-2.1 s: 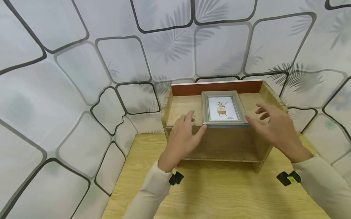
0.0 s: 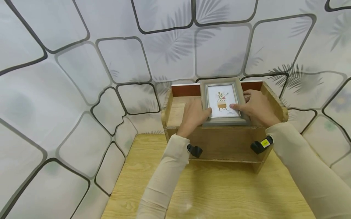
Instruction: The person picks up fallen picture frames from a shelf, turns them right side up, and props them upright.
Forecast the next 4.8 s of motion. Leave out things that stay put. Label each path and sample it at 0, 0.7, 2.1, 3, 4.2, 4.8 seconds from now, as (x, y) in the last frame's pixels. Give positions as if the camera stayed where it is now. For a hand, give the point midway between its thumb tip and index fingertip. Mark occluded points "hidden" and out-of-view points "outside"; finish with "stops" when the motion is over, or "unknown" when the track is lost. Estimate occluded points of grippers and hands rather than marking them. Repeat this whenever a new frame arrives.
gray picture frame with potted plant print: (223, 102) (223, 89) (228, 86) stops
left hand: (205, 111) (207, 99) (206, 92) (207, 93) (209, 98) (214, 100)
right hand: (235, 101) (239, 89) (243, 90) (213, 62) (211, 67) (214, 68)

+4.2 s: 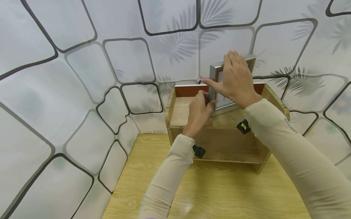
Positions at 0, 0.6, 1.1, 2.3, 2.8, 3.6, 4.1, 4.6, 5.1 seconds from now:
gray picture frame with potted plant print: (230, 85) (230, 85) (230, 84) (231, 87) (231, 87) (226, 87) (223, 88) (221, 89) (218, 89)
left hand: (212, 98) (217, 100) (220, 101) (220, 104) (223, 107) (210, 107) (204, 106) (201, 107) (201, 108)
right hand: (215, 68) (218, 69) (220, 69) (225, 69) (225, 69) (218, 70) (210, 71) (206, 71) (201, 72)

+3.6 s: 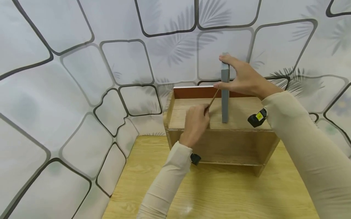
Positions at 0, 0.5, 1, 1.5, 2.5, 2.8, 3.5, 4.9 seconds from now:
gray picture frame with potted plant print: (225, 89) (222, 90) (220, 91) (217, 91) (215, 90) (215, 90) (216, 91) (225, 88)
left hand: (209, 109) (202, 108) (200, 109) (200, 110) (212, 100) (218, 102) (215, 104) (209, 97)
right hand: (216, 71) (209, 73) (204, 73) (200, 73) (206, 54) (205, 58) (210, 61) (230, 58)

